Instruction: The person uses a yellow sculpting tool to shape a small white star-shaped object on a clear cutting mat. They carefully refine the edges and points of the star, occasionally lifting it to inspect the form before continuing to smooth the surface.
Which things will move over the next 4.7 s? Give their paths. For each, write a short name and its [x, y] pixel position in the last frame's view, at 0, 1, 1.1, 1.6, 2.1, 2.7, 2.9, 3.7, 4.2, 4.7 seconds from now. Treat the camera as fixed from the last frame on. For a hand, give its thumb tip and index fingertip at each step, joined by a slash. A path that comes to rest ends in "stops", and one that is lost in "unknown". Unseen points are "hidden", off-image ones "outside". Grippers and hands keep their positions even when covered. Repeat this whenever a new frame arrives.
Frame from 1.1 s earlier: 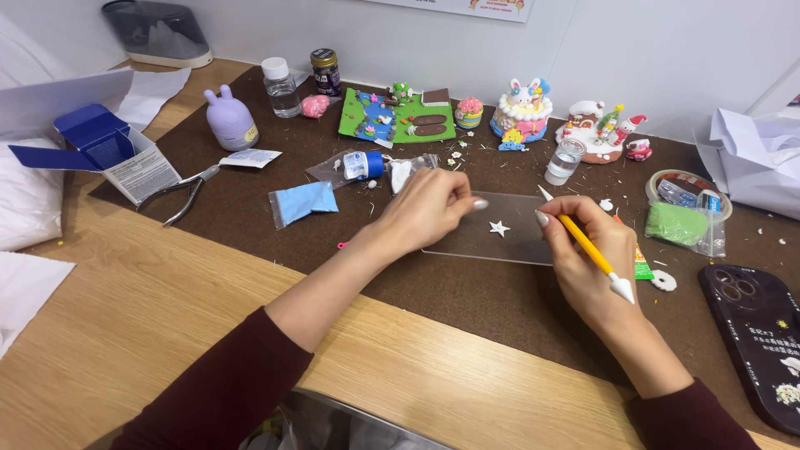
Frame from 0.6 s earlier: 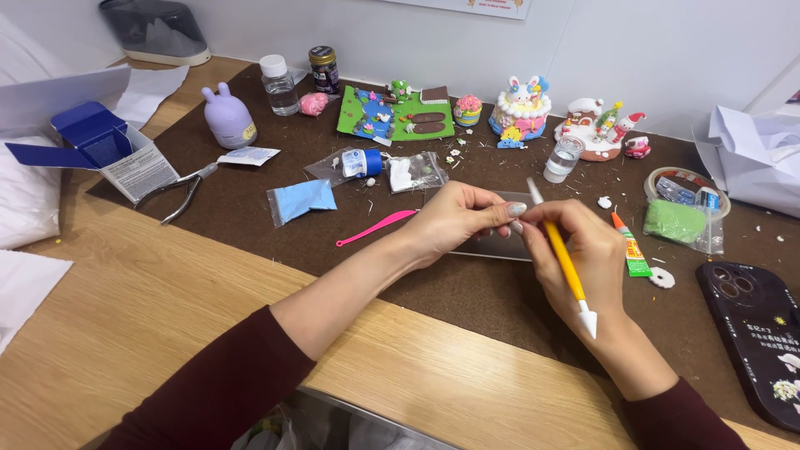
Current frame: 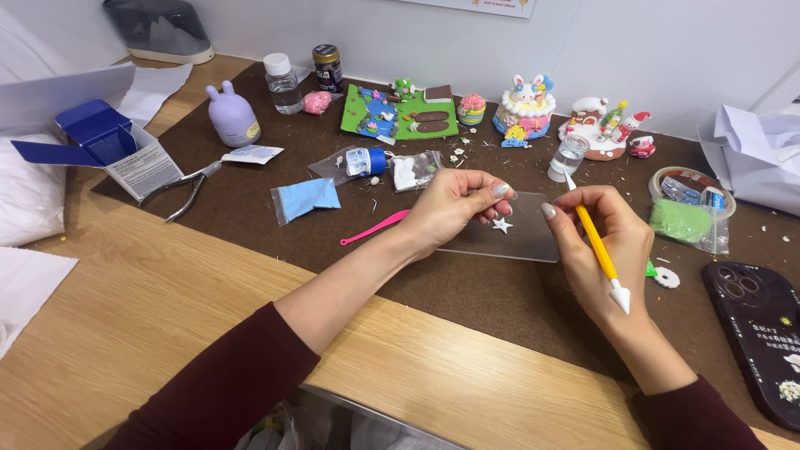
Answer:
yellow sculpting tool with white tips: [596, 244] [592, 243] [593, 243] [581, 244] [582, 243] [580, 244] [579, 243] [577, 244] [578, 244] [557, 251]
left hand: [508, 186]/[512, 196] [515, 200]/[512, 206] [518, 207]/[516, 204] [516, 212]/[511, 210] [508, 210]/[515, 206] [510, 224]/[532, 202] [509, 225]/[533, 204] [510, 229]/[534, 212] [504, 222]/[526, 210] [496, 233]/[507, 219]
right hand: [554, 213]/[562, 204] [557, 211]/[555, 204] [559, 210]/[557, 204] [551, 216]/[546, 213] [552, 217]/[548, 213] [553, 218]/[546, 213] [551, 219]/[545, 214] [548, 220]/[543, 214] [549, 220]/[544, 215] [530, 228]/[518, 218]

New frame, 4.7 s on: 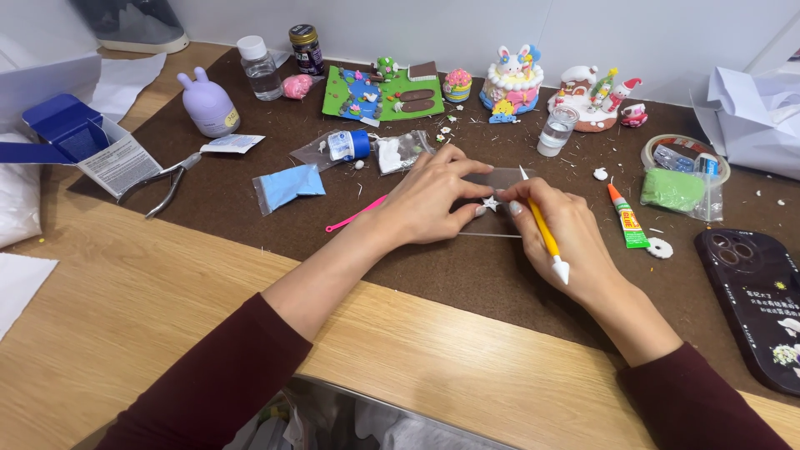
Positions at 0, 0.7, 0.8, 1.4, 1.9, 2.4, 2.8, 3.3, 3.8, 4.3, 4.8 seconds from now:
yellow sculpting tool with white tips: [542, 225] [532, 236] [530, 238] [531, 238] [513, 238] [519, 235] [517, 235] [523, 215] [555, 191] [560, 201] [560, 201]
right hand: [514, 203]/[503, 194] [514, 226]/[500, 212] [514, 228]/[500, 215] [519, 225]/[502, 209] [516, 230]/[498, 213] [523, 224]/[506, 203] [520, 220]/[504, 202] [528, 199]/[522, 170] [529, 211]/[551, 202] [476, 258]/[496, 267] [466, 258]/[499, 268]

